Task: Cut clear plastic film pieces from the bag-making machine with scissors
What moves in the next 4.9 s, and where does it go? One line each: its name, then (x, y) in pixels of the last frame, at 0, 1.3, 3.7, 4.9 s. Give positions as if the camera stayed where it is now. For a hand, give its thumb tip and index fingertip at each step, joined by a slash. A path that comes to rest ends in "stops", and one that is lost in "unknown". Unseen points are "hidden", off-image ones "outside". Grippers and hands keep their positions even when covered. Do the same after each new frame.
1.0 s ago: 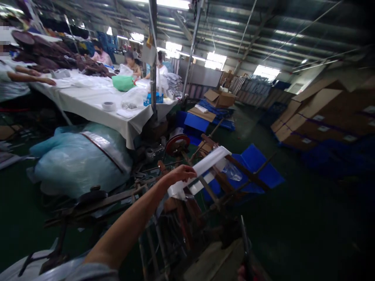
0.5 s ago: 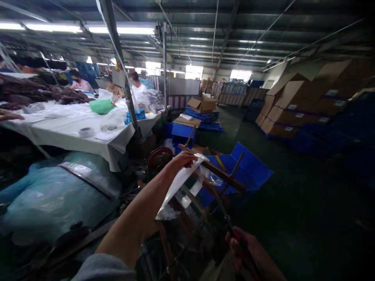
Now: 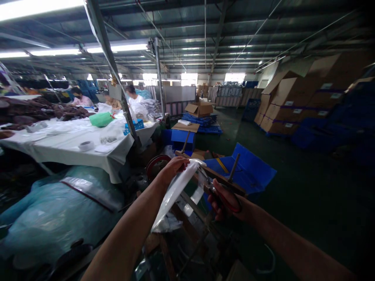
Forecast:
scissors with red and black handles: (217, 193) (205, 178) (220, 237) (228, 213)
bundle of clear plastic film strips: (178, 187) (178, 187) (179, 191) (182, 179)
left hand: (190, 161)/(187, 165) (188, 168)/(186, 171) outside (191, 185)/(185, 180)
right hand: (214, 181)/(210, 201) (197, 175)/(204, 187) (214, 240)/(222, 253) (224, 218)/(227, 220)

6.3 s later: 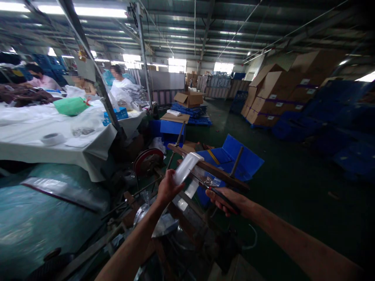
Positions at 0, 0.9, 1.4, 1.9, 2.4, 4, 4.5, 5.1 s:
scissors with red and black handles: hidden (206, 187) (206, 185) (202, 184) (201, 183) (199, 177) (198, 174) (196, 161)

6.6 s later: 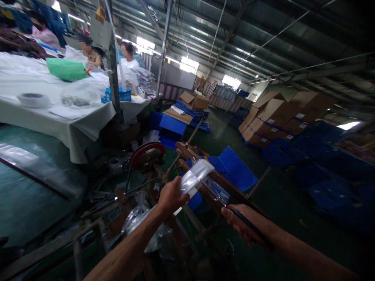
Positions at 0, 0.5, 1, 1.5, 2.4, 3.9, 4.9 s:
scissors with red and black handles: (231, 211) (222, 203) (221, 202) (221, 198) (203, 166) (216, 201) hidden
right hand: (220, 208)/(229, 222) (213, 200)/(221, 215) (212, 200)/(223, 214) (208, 193)/(220, 208) (192, 165)/(201, 180) (206, 196)/(214, 214) unknown

